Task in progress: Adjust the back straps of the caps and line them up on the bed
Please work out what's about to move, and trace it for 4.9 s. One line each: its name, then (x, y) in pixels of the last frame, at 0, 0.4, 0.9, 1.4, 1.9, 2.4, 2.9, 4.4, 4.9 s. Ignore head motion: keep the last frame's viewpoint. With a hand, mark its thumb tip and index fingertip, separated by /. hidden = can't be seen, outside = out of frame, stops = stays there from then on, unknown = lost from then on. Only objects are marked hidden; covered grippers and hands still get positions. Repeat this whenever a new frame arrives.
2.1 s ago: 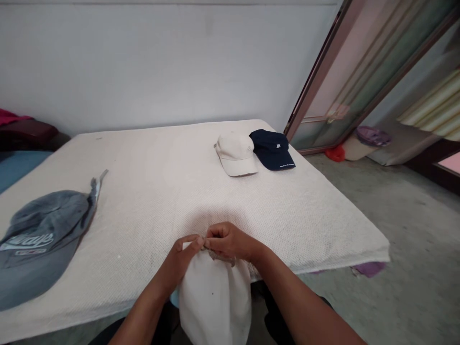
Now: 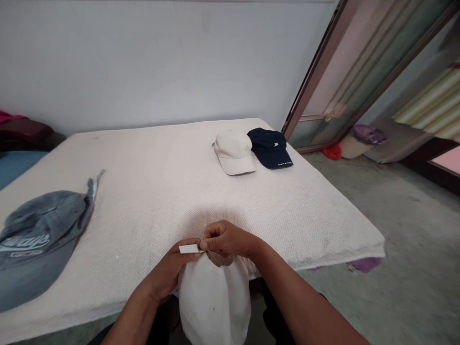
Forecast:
white CK cap: (215, 298) (216, 299) (214, 295) (213, 265) (197, 241) (171, 223) (190, 142) (199, 156) (199, 156)
left hand: (202, 254)/(205, 244) (204, 245)/(209, 251) (199, 239)/(205, 244) (177, 229)/(189, 229) (164, 218)/(175, 206) (134, 211)/(143, 197) (156, 214)/(166, 209) (7, 330)/outside outside
right hand: (200, 247)/(210, 249) (201, 248)/(210, 251) (205, 240)/(211, 245) (229, 206)/(230, 212) (229, 201)/(226, 209) (210, 227)/(199, 217) (208, 159)/(208, 153) (202, 226)/(203, 224) (200, 227)/(199, 225)

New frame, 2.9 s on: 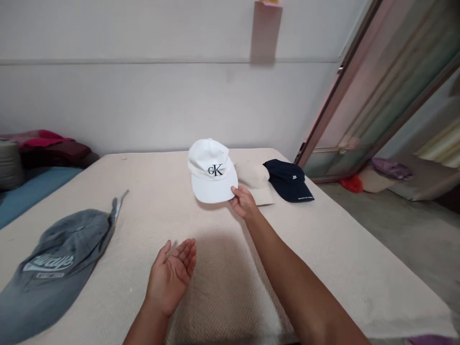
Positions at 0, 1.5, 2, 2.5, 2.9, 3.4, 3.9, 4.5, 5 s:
white CK cap: (213, 172) (218, 183) stops
grey Always cap: (57, 265) (57, 265) (57, 265) (130, 257) (187, 250) (227, 277) (214, 298) (227, 306) (227, 312)
left hand: (178, 244)/(188, 240) outside outside unknown
right hand: (231, 190)/(230, 184) (223, 264)/(224, 261) (221, 264)/(220, 262) (216, 266)/(214, 264) (237, 235)/(219, 247) (266, 263)/(250, 248) (252, 264)/(235, 266) (263, 242)/(254, 236) (264, 234)/(260, 235)

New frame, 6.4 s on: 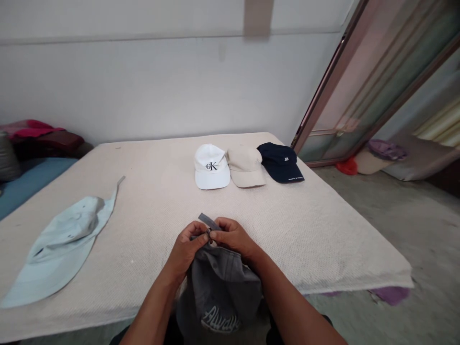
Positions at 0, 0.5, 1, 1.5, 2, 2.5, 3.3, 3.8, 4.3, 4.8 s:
left hand: (210, 233)/(208, 233) (205, 229)/(206, 232) (203, 229)/(203, 227) (203, 229)/(203, 228) (207, 234)/(207, 236) (210, 239)/(210, 236) (212, 243)/(213, 242) (211, 243)/(211, 242) (212, 245)/(211, 244) (216, 245)/(213, 246)
right hand: (211, 234)/(214, 235) (216, 221)/(216, 231) (215, 231)/(219, 238) (215, 232)/(218, 237) (214, 232)/(216, 241) (217, 242)/(218, 247) (216, 244)/(211, 239) (216, 243)/(216, 239) (222, 230)/(224, 227) (220, 241)/(217, 238)

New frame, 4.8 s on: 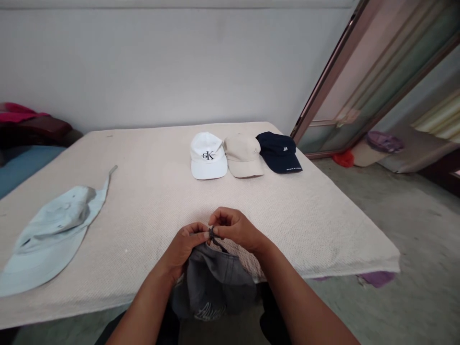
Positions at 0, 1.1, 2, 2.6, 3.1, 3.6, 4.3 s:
right hand: (215, 231)/(212, 227) (212, 234)/(210, 230) (214, 233)/(210, 231) (214, 233)/(208, 231) (213, 241)/(208, 233) stops

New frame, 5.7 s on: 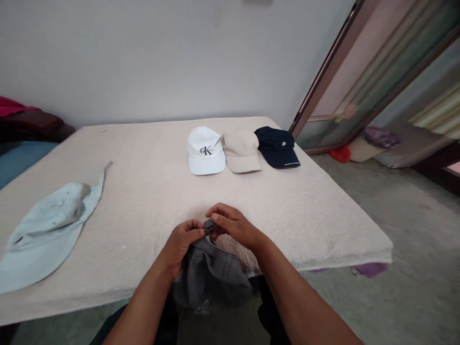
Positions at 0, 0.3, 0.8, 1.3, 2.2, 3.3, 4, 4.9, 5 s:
grey Always cap: (212, 273) (212, 274) (212, 274) (213, 274) (213, 275) (213, 272) (202, 263) (215, 240) (210, 229)
left hand: (207, 231)/(204, 230) (208, 231)/(205, 229) (207, 230)/(206, 231) (203, 233)/(199, 236) (205, 237)/(200, 239) (193, 234)/(197, 230) (185, 211)/(190, 213) (190, 208)/(197, 204) (179, 204)/(186, 194)
right hand: (211, 219)/(209, 219) (209, 225)/(210, 225) (209, 228)/(209, 227) (207, 237)/(204, 228) (207, 240)/(208, 231) (212, 234)/(210, 226) (225, 225)/(222, 220) unknown

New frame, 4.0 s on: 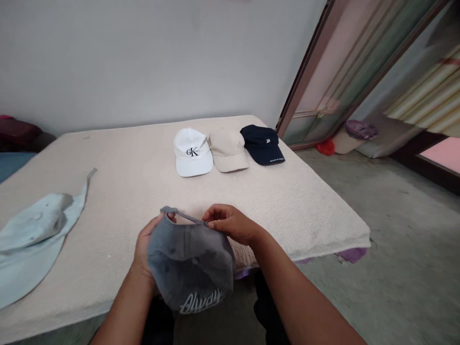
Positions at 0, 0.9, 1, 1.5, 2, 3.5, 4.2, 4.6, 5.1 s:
grey Always cap: (191, 265) (204, 241) (198, 231) (222, 210) (296, 194) (303, 196) stops
light blue cap: (34, 240) (34, 240) (34, 240) (34, 240) (34, 240) (34, 240) (34, 240) (34, 240) outside
left hand: (170, 215)/(175, 217) (175, 211)/(183, 207) (165, 208)/(171, 197) (183, 202)/(191, 193) (217, 207)/(226, 206) (236, 221)/(242, 223) (162, 226)/(161, 224) (38, 295)/(30, 290) (43, 276)/(24, 295)

